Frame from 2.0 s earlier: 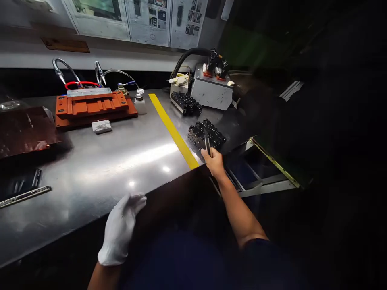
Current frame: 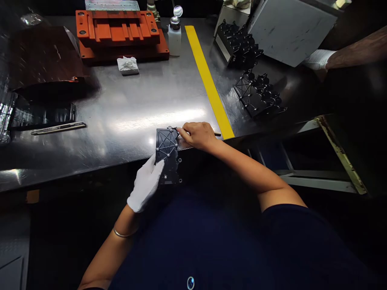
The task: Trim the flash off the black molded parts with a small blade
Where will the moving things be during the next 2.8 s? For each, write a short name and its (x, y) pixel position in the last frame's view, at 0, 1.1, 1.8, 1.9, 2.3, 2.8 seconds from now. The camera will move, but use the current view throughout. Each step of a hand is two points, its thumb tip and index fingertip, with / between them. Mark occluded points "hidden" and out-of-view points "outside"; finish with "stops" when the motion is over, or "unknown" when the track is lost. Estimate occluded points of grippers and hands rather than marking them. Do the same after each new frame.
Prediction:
small metal craft knife: (200, 133) (203, 140) (202, 137) (203, 137) (203, 141) (203, 143)
right hand: (177, 129)/(185, 134) (181, 143)/(189, 145) (179, 143)/(189, 143) (180, 142)/(189, 143) (181, 142)/(192, 146) (181, 143)/(192, 149)

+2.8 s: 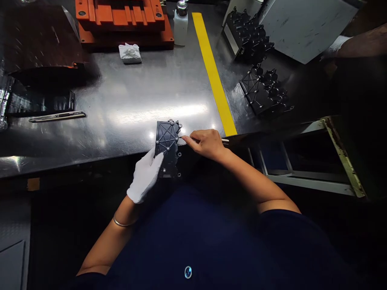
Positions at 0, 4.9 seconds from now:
black molded plastic part: (167, 149) (119, 204)
small metal craft knife: (204, 139) (175, 188)
left hand: (165, 152)/(167, 147) (127, 202)/(110, 197)
right hand: (183, 137)/(194, 145) (163, 189)/(159, 187)

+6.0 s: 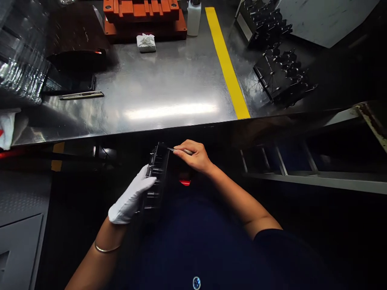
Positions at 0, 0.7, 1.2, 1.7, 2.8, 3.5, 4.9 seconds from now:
black molded plastic part: (155, 182) (149, 194) (148, 200) (156, 188) (163, 174) (159, 178) (161, 182)
small metal craft knife: (184, 151) (200, 156) (197, 152) (195, 161) (200, 163) (202, 163) (191, 161)
left hand: (157, 177)/(160, 167) (151, 185)/(161, 181) (155, 185)/(165, 192) (160, 177)/(170, 169) (164, 186)/(155, 167) (155, 184)/(154, 170) (161, 180)/(162, 174)
right hand: (173, 151)/(172, 152) (187, 168)/(185, 166) (184, 166)/(182, 163) (181, 155)/(177, 158) (176, 182)/(192, 172) (185, 167)/(190, 174) (172, 189)/(185, 171)

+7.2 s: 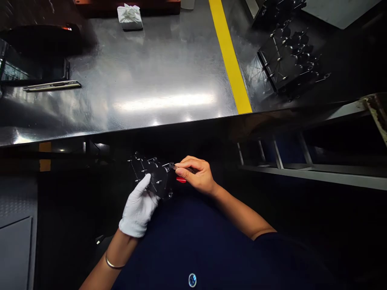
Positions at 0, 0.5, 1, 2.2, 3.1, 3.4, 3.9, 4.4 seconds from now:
black molded plastic part: (152, 176) (156, 184) (153, 180) (146, 169) (150, 176) (148, 174) (156, 178) (160, 183)
small metal craft knife: (184, 168) (185, 169) (193, 180) (189, 161) (187, 170) (189, 168) (192, 159) (195, 156)
left hand: (151, 177)/(153, 163) (154, 183)/(156, 173) (155, 186)/(159, 178) (152, 184)/(153, 177) (153, 185)/(153, 169) (155, 184)/(153, 173) (152, 180)/(154, 165) (156, 182)/(161, 173)
right hand: (176, 171)/(174, 171) (177, 170)/(176, 173) (177, 210)/(191, 194) (173, 172)/(173, 159) (170, 197)/(176, 182) (167, 191)/(184, 178) (174, 165)/(179, 170) (178, 175)/(190, 174)

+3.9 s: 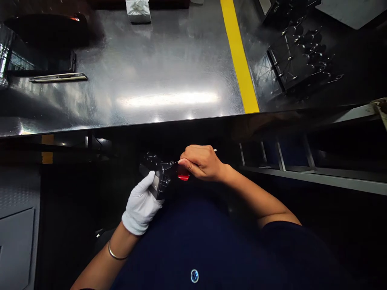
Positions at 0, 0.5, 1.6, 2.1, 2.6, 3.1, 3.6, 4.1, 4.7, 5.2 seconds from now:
black molded plastic part: (158, 175) (163, 180) (146, 165) (155, 168) (149, 170) (149, 171) (151, 170) (153, 172) (150, 173) (148, 171)
small metal craft knife: (197, 157) (199, 154) (182, 161) (183, 160) (188, 166) (188, 166) (187, 168) (187, 169) (188, 167) (186, 162)
left hand: (154, 176)/(157, 162) (158, 179)/(164, 170) (146, 173)/(143, 163) (151, 173)/(149, 162) (145, 174)/(152, 158) (146, 175)/(153, 158) (150, 174)/(156, 154) (150, 176)/(153, 158) (149, 178)/(155, 161) (152, 176)/(156, 159)
right hand: (178, 162)/(183, 167) (182, 172)/(193, 172) (171, 159)/(169, 166) (177, 158)/(171, 163) (180, 168)/(175, 169) (180, 169)/(175, 170) (178, 162)/(175, 177) (179, 172)/(175, 175) (179, 169)/(175, 173) (176, 161)/(171, 165)

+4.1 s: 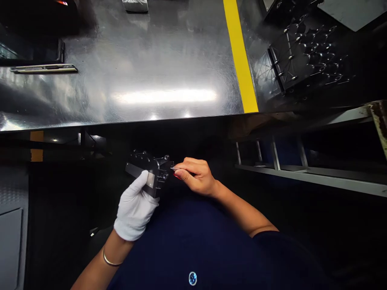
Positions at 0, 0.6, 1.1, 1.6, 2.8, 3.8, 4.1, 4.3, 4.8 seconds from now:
black molded plastic part: (150, 172) (146, 172) (144, 170) (130, 170) (128, 171) (151, 170) (151, 170) (151, 171) (158, 172)
small metal craft knife: (185, 169) (187, 167) (184, 161) (185, 169) (195, 164) (204, 163) (203, 162) (203, 161) (198, 164)
left hand: (147, 175)/(150, 158) (145, 177)/(152, 160) (149, 176)/(153, 158) (145, 172)/(140, 168) (154, 177)/(152, 174) (161, 172)/(164, 166) (163, 173)/(165, 167) (163, 173)/(167, 168) (157, 168)/(163, 168)
right hand: (177, 172)/(173, 175) (178, 170)/(173, 173) (175, 161)/(169, 164) (176, 169)/(173, 176) (179, 160)/(178, 157) (182, 180)/(187, 178) (180, 178)/(186, 176) (180, 178)/(189, 177) (180, 189)/(171, 175)

